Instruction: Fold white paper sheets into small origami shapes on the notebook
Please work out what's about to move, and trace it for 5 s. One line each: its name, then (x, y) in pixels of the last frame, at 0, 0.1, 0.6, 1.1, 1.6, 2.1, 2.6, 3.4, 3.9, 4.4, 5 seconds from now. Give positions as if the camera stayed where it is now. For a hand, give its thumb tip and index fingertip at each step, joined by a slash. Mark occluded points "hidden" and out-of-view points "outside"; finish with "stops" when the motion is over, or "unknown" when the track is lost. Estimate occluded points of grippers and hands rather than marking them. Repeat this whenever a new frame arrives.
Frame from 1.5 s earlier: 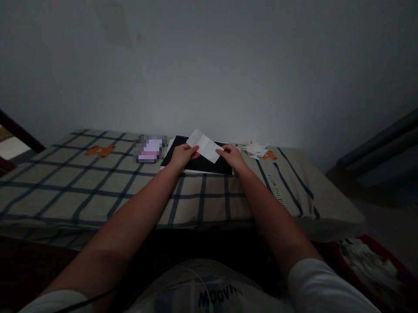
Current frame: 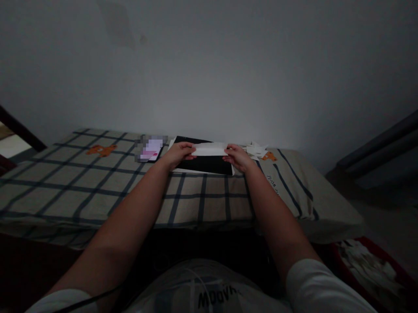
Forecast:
white paper sheet: (210, 150) (210, 150) (206, 158) (206, 156) (207, 156) (208, 159) (206, 164) stops
left hand: (195, 150)/(195, 148) (195, 151)/(196, 149) (199, 148)/(199, 149) (206, 158)/(207, 155) (210, 158)/(206, 154) (204, 144)/(203, 150) (206, 153)/(206, 155) (207, 156)/(204, 157) (205, 153)/(203, 154) (203, 151)/(202, 153) (207, 155)/(204, 157)
right hand: (224, 152)/(224, 149) (224, 152)/(224, 148) (220, 153)/(219, 152) (220, 145)/(218, 142) (212, 150)/(210, 151) (213, 150)/(214, 153) (209, 156)/(210, 159) (209, 158)/(209, 159) (208, 158)/(209, 159) (208, 159)/(209, 159) (210, 155)/(210, 156)

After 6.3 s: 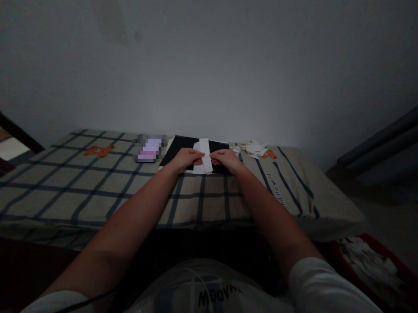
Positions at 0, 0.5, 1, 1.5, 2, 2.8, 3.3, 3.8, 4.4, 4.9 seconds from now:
white paper sheet: (205, 156) (205, 155) (206, 151) (205, 149) (205, 146) (206, 143) (212, 141) (209, 147) stops
left hand: (205, 155)/(203, 157) (208, 156)/(203, 158) (207, 157)/(205, 158) (207, 156)/(204, 158) (207, 156)/(204, 159) (207, 159)/(204, 159) (203, 152)/(201, 152) (204, 157)/(204, 157) (205, 157)/(205, 157) (195, 150)/(194, 152)
right hand: (210, 155)/(209, 157) (210, 155)/(210, 156) (211, 154)/(210, 156) (211, 155)/(211, 156) (211, 154)/(210, 156) (211, 154)/(211, 155) (211, 153)/(211, 155) (209, 154)/(208, 154) (210, 156)/(210, 157) (221, 152)/(220, 153)

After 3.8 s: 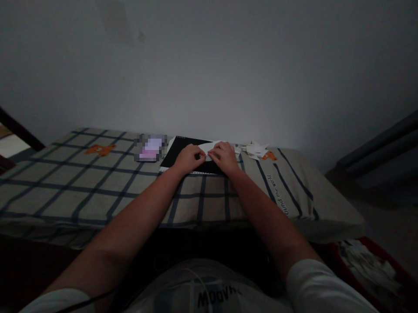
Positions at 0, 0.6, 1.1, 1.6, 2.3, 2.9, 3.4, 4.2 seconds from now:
white paper sheet: (210, 148) (208, 149) (207, 147) (203, 142) (205, 148) (207, 151) stops
left hand: (204, 157)/(205, 158) (206, 157)/(206, 157) (195, 150)/(195, 152) (195, 149)/(194, 151) (198, 149)/(195, 148) (198, 147)/(196, 148) (195, 145)/(194, 148) (193, 148)/(192, 142)
right hand: (210, 154)/(209, 154) (211, 157)/(211, 157) (221, 153)/(221, 154) (225, 149)/(224, 150) (216, 151)/(215, 152) (219, 147)/(220, 138) (219, 147)/(221, 139) (221, 151)/(220, 142)

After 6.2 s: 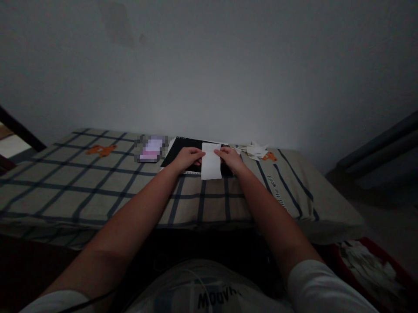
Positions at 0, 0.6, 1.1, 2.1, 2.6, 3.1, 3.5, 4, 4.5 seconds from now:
white paper sheet: (211, 161) (210, 161) (204, 144) (208, 148) (206, 149) (202, 150) (203, 152) (209, 164) (212, 165)
left hand: (206, 154)/(205, 156) (204, 151)/(202, 156) (195, 144)/(194, 147) (194, 147)/(193, 145) (191, 146)/(190, 143) (187, 134)/(190, 139) (192, 145)/(188, 141) (202, 155)/(200, 143) (205, 155)/(204, 145)

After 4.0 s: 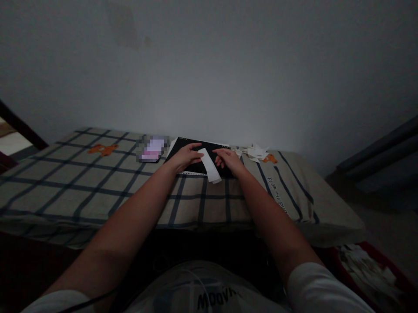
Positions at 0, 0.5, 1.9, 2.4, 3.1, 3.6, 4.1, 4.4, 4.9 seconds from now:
left hand: (203, 155)/(202, 144) (207, 156)/(205, 146) (208, 154)/(206, 154) (208, 153)/(206, 153) (208, 155)/(207, 154) stops

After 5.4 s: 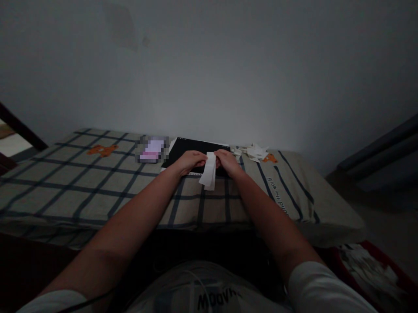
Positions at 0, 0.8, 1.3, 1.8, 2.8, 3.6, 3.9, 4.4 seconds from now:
white paper sheet: (209, 170) (211, 162) (210, 161) (210, 161) (211, 157) stops

